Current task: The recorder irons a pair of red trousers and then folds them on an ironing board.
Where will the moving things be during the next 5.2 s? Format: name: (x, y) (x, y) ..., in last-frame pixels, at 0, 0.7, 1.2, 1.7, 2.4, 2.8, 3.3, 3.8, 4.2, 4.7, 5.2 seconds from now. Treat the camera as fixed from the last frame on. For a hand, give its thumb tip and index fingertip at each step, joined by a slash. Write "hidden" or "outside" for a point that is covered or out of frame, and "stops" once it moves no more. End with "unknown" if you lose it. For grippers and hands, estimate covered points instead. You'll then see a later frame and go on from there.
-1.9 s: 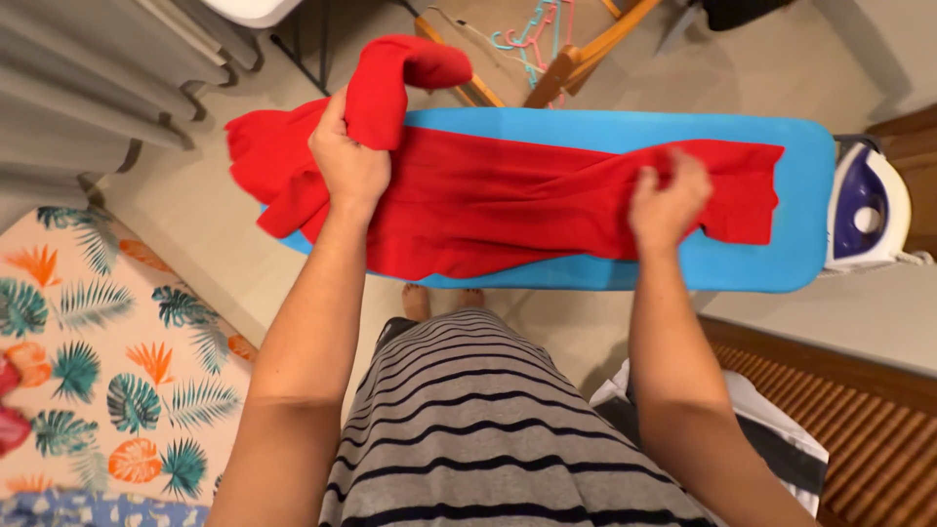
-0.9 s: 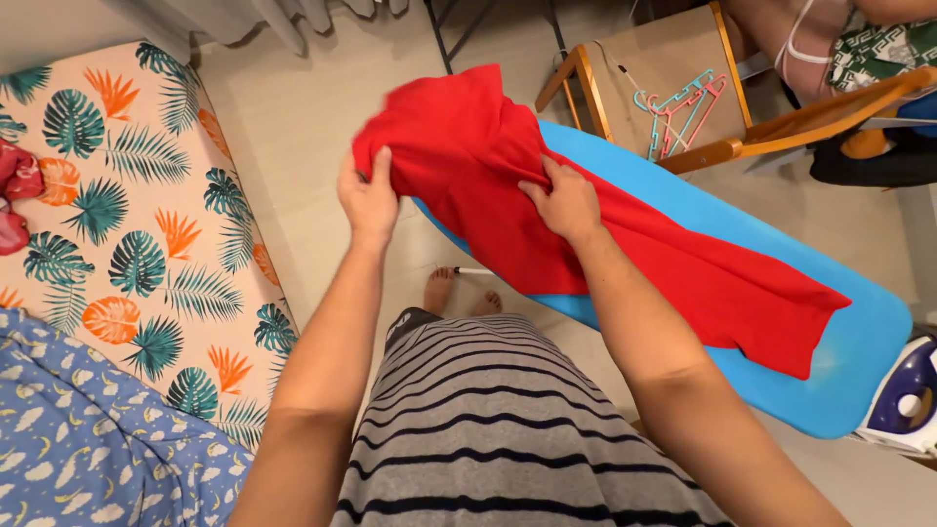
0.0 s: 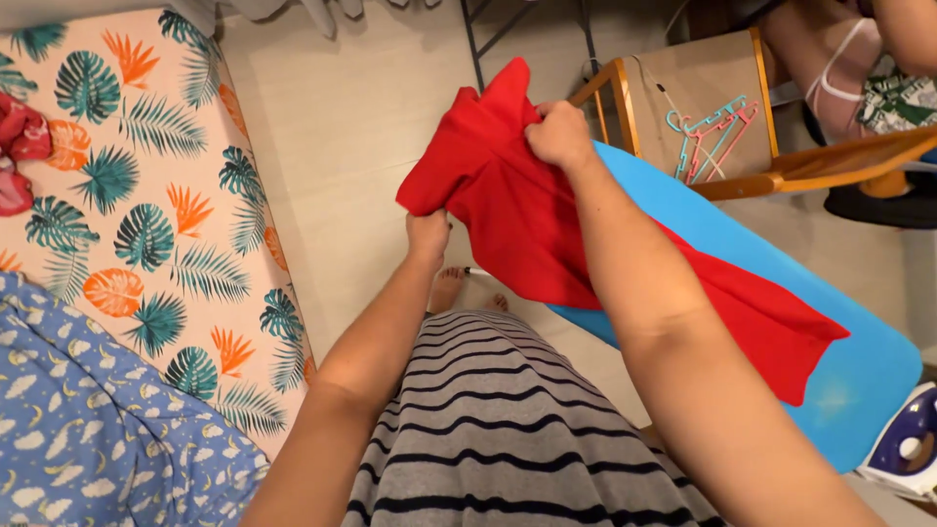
red trousers: (549, 242) (562, 235) (559, 228) (560, 229) (578, 240) (563, 221) (586, 229) (578, 239) (501, 251) (490, 233) (488, 235)
left hand: (444, 203)/(450, 206) (471, 169)/(475, 158) (490, 156)/(494, 132) (412, 154)/(425, 133) (520, 260)/(524, 237) (511, 234)/(509, 228) (576, 310)/(571, 306) (501, 215)/(485, 227) (420, 135)/(386, 140) (348, 135)/(345, 128) (348, 227)/(344, 219)
right hand: (534, 127)/(533, 116) (529, 128)/(544, 124) (550, 139)/(539, 100) (576, 133)/(572, 107) (595, 171)/(620, 150) (758, 293)/(794, 311) (844, 352)/(865, 367) (622, 194)/(631, 185) (439, 117)/(456, 107) (462, 89)/(465, 95) (429, 135)/(438, 111)

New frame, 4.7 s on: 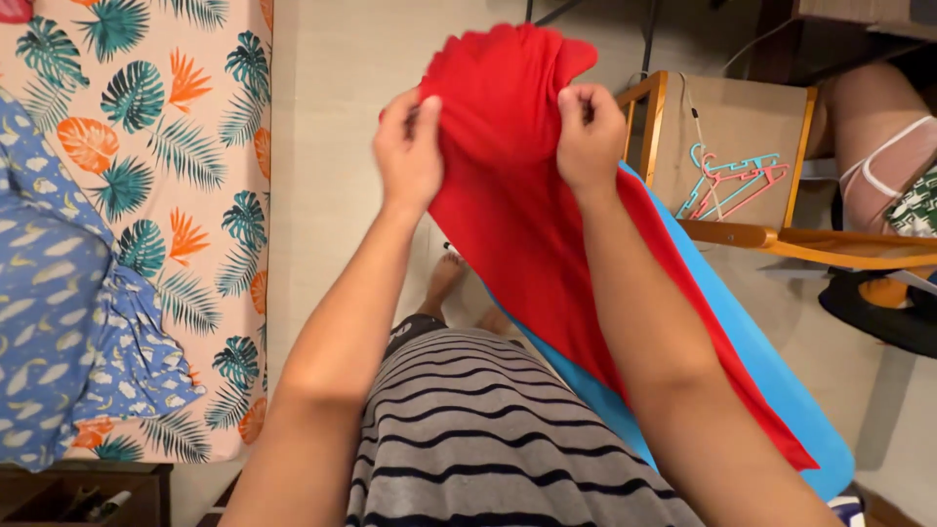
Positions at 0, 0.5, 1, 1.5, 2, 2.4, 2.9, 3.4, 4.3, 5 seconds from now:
red trousers: (542, 256) (526, 245) (524, 247) (537, 254) (533, 253) (547, 255) (581, 266) (574, 264) (595, 265) (631, 274)
left hand: (432, 103)/(429, 92) (382, 187)/(380, 176) (363, 136)/(370, 121) (368, 177)/(382, 169) (361, 141)/(368, 132) (420, 175)/(407, 157) (694, 338)/(719, 324) (743, 379)/(736, 367) (740, 387)/(769, 382) (778, 392)/(799, 401)
right hand: (567, 94)/(566, 101) (504, 122)/(522, 100) (490, 101)/(484, 81) (541, 183)/(522, 148) (573, 90)/(590, 78) (557, 277)/(586, 246) (736, 435)/(772, 455) (671, 442)/(674, 440) (692, 444)/(688, 447) (728, 455)/(737, 462)

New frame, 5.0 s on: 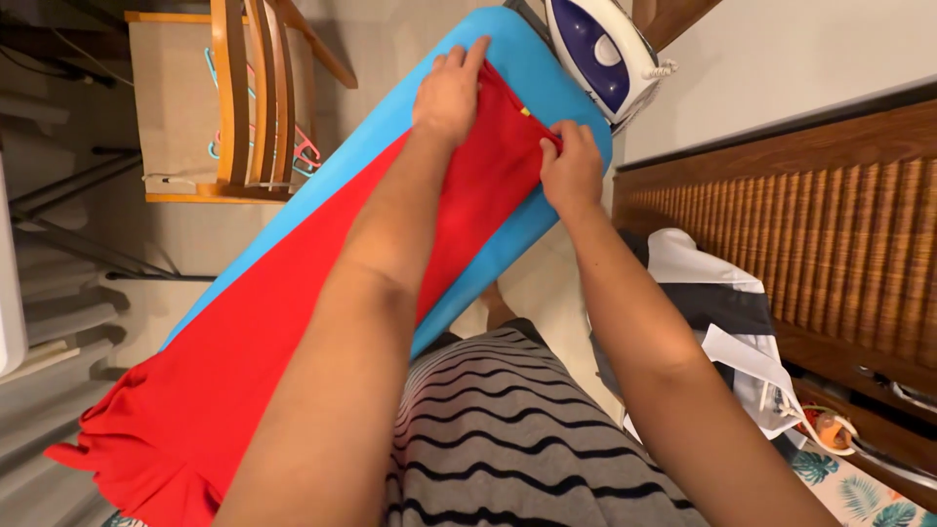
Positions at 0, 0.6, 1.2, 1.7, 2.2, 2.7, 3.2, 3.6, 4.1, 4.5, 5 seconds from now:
red trousers: (300, 285) (271, 287) (290, 300) (308, 299) (313, 296) (311, 289) (265, 329) (285, 348) (252, 391) (252, 397) (277, 372)
left hand: (469, 81)/(483, 53) (421, 131)/(393, 121) (244, 244)/(217, 249) (353, 270)/(323, 270) (409, 336)/(411, 325) (417, 342)/(408, 327) (126, 358)/(117, 363) (208, 474)/(241, 450) (174, 486)/(174, 475) (161, 488)/(151, 482) (218, 488)/(232, 465)
right hand: (545, 140)/(554, 130) (547, 140)/(554, 126) (422, 168)/(402, 146) (451, 217)/(446, 143) (535, 97)/(554, 91) (572, 85)/(587, 82) (322, 218)/(309, 200) (98, 366)/(109, 319) (129, 388)/(122, 380) (115, 399)/(113, 390) (147, 346)/(134, 325)

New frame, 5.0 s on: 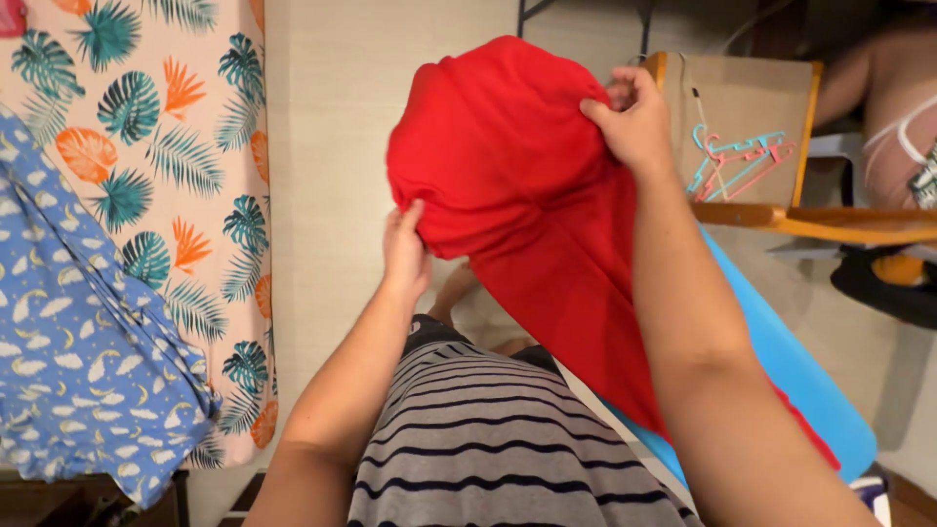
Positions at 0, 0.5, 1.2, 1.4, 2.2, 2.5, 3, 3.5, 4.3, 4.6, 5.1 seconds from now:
red trousers: (578, 271) (659, 250) (678, 310) (680, 319) (648, 297) (642, 275) (644, 229) stops
white and purple iron: (870, 501) (870, 501) (870, 501) (870, 501) (870, 501) (870, 501) (870, 501) (870, 501) (870, 501) (870, 501) (852, 472)
left hand: (416, 202)/(417, 192) (688, 315)/(711, 297) (805, 381)/(803, 369) (813, 390)/(818, 375) (709, 259)/(703, 222) (701, 212)/(693, 176) (650, 317)/(688, 250) (659, 132)/(671, 114) (641, 308)/(670, 248) (635, 316)/(674, 266) (689, 358)/(738, 324)
right hand: (585, 113)/(603, 92) (750, 359)/(774, 360) (743, 455)/(734, 458) (754, 460)/(758, 467) (679, 336)/(720, 320) (743, 370)/(806, 367) (731, 396)/(802, 389) (652, 338)/(707, 311) (734, 396)/(796, 392) (692, 334)/(753, 313) (855, 465)/(865, 496)

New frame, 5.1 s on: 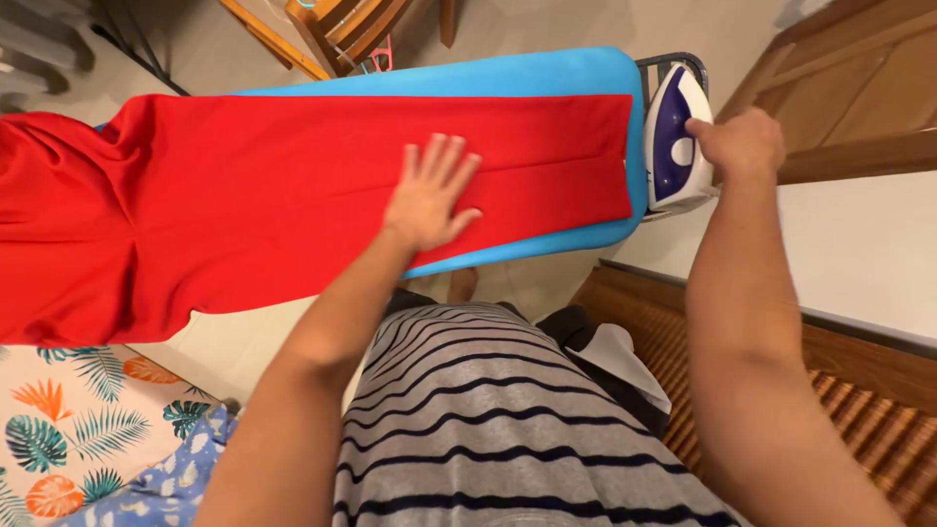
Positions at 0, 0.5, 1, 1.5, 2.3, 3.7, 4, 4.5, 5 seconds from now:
white and purple iron: (681, 139) (738, 149) (455, 201) (387, 220) (365, 194) (513, 135) (574, 101) (589, 145) (548, 148)
left hand: (479, 216)/(472, 154) (516, 237)/(513, 158) (384, 234)/(350, 176) (324, 207)/(282, 158) (313, 205)/(294, 157) (443, 175)/(415, 115) stops
right hand: (690, 127)/(731, 134) (739, 177)/(734, 171) (479, 180)/(455, 190) (417, 201)/(393, 208) (396, 174)/(371, 181) (535, 112)/(509, 120) (602, 71)/(578, 81) (615, 133)/(586, 141) (571, 133)/(540, 144)

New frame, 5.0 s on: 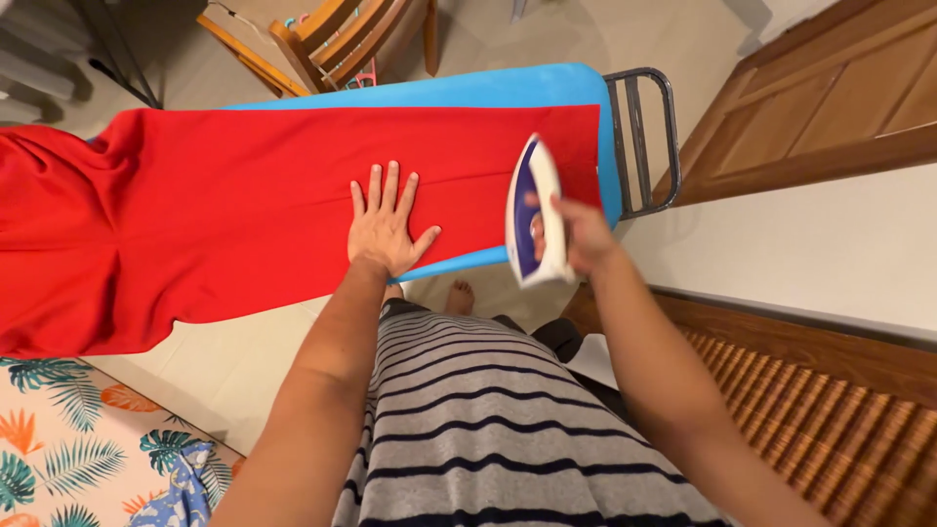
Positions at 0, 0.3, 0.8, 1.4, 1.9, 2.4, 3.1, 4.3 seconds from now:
white and purple iron: (536, 212) (536, 159) (493, 162) (439, 205) (387, 196) (346, 173) (345, 230) (451, 197)
left hand: (437, 228)/(411, 172) (437, 230)/(412, 173) (431, 233)/(405, 175) (354, 235)/(318, 188) (323, 247)/(288, 202) (299, 246)/(286, 205) (301, 252)/(282, 210) (396, 232)/(380, 182)
right hand: (557, 195)/(528, 203) (562, 124)/(532, 134) (515, 125)/(488, 136) (453, 175)/(430, 184) (398, 160)/(376, 173) (356, 132)/(335, 147) (353, 198)/(336, 215) (471, 168)/(448, 177)

